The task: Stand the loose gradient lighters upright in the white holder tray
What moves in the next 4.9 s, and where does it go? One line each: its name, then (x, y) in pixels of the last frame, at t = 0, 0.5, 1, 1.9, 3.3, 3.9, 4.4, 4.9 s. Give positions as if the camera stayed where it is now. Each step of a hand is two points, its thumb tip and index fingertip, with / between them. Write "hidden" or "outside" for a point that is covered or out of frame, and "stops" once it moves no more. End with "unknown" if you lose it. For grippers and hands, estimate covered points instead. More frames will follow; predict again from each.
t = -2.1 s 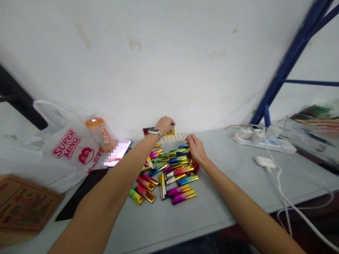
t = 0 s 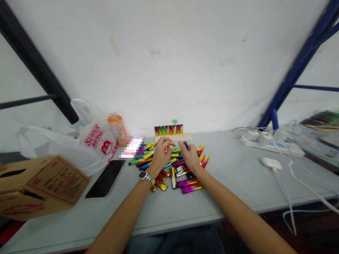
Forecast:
blue-gold gradient lighter: (186, 145) (187, 145) (186, 141) (186, 128) stops
left hand: (169, 146)/(175, 147) (171, 146)/(177, 146) (186, 139)/(185, 137) (188, 125)/(188, 126) (170, 143)/(174, 143) (171, 144)/(175, 145) (174, 144)/(177, 143) (190, 137)/(188, 135)

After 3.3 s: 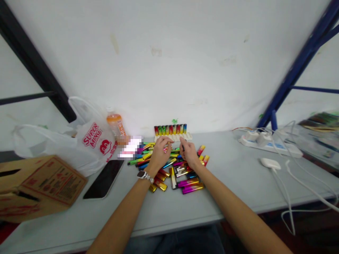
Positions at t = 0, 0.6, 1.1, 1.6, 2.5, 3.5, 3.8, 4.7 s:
blue-gold gradient lighter: (185, 143) (187, 145) (188, 143) (190, 139) (190, 128) stops
red-gold gradient lighter: (201, 150) (201, 150) (201, 150) (201, 150) (201, 150) (191, 147) (176, 138) (177, 149)
left hand: (170, 143)/(174, 144) (172, 144)/(175, 145) (175, 144)/(177, 143) (190, 137)/(189, 135) (192, 124)/(191, 126) (172, 137)/(175, 136) (162, 142)/(166, 141) (165, 145)/(169, 145)
right hand: (181, 137)/(182, 149) (181, 140)/(184, 152) (183, 140)/(184, 150) (197, 133)/(191, 140) (206, 138)/(202, 142) (192, 151)/(191, 148) (174, 138)/(175, 144) (176, 139)/(175, 151)

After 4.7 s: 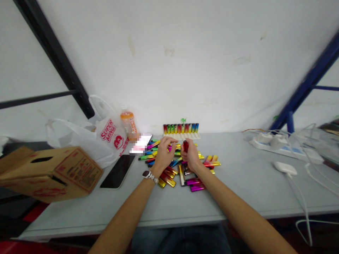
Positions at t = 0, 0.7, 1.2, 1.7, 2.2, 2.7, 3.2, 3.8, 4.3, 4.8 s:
red-gold gradient lighter: (186, 147) (178, 143) (165, 129) stops
red-gold gradient lighter: hidden hidden hidden hidden hidden hidden hidden (170, 141) (185, 134) (191, 145)
left hand: (175, 143)/(178, 143) (180, 143)/(179, 140) (169, 127)/(172, 125) (168, 127)/(171, 125) (168, 126)/(170, 126) (169, 127)/(171, 126) (164, 129)/(170, 126) (157, 143)/(161, 135) (164, 143)/(169, 141) (175, 146)/(178, 146)
right hand: (186, 137)/(184, 149) (180, 141)/(180, 144) (181, 141)/(182, 141) (182, 140)/(182, 143) (184, 139)/(184, 142) (185, 139)/(185, 141) (178, 141)/(177, 143) (173, 145)/(172, 143) (181, 134)/(182, 139) (190, 139)/(190, 148)

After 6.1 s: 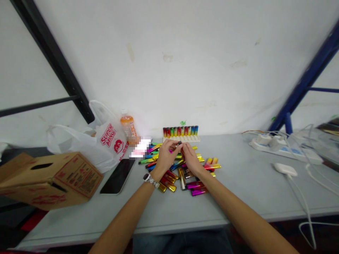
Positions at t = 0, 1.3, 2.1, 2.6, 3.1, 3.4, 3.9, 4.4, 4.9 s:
red-gold gradient lighter: (180, 146) (169, 133) stops
green-gold gradient lighter: hidden hidden (181, 150) (185, 141) (189, 149) (189, 149) (188, 149) (182, 141) (181, 143)
left hand: (182, 145)/(181, 144) (173, 130)/(175, 131) (166, 141)/(170, 138) (167, 145)/(171, 145) (170, 147)/(175, 148) (171, 148)/(175, 148) (173, 147)/(176, 147) (182, 138)/(179, 136) (184, 139)/(179, 138)
right hand: (182, 143)/(181, 149) (185, 145)/(184, 147) (182, 153)/(180, 151) (184, 136)/(186, 135) (190, 140)/(189, 153) (192, 138)/(187, 154) (191, 139)/(186, 153) (190, 138)/(185, 144) (178, 148)/(183, 145)

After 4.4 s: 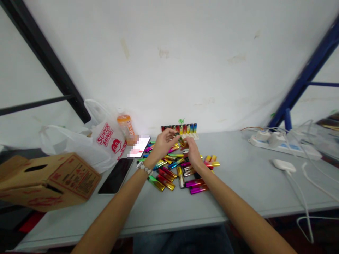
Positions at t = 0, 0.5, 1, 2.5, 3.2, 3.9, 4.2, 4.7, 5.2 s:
green-gold gradient lighter: (180, 139) (179, 141) (179, 139) hidden (170, 132) stops
green-gold gradient lighter: hidden hidden hidden (186, 145) (184, 134) (188, 145) (188, 146) (185, 147) (177, 142)
left hand: (180, 136)/(177, 134) (181, 137)/(177, 137) (179, 133)/(180, 131) (172, 132)/(176, 127) (169, 144)/(172, 143) (175, 148)/(179, 148) (176, 149)/(180, 148) (179, 147)/(181, 143) (180, 141)/(180, 139)
right hand: (188, 136)/(183, 142) (175, 146)/(181, 143) (183, 143)/(179, 140) (188, 146)/(188, 143) (180, 132)/(182, 132) (189, 134)/(189, 148) (194, 133)/(189, 149) (190, 134)/(185, 150) (181, 140)/(179, 145)

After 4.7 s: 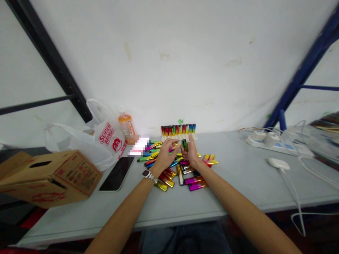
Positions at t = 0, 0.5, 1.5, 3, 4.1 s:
green-gold gradient lighter: (185, 145) (177, 141) hidden (173, 131) (173, 131)
dark gold gradient lighter: hidden hidden hidden (184, 138) (179, 146)
right hand: (189, 133)/(184, 148) (181, 139)/(179, 144) (190, 138)/(190, 138) (182, 134)/(183, 136) (181, 139)/(175, 145)

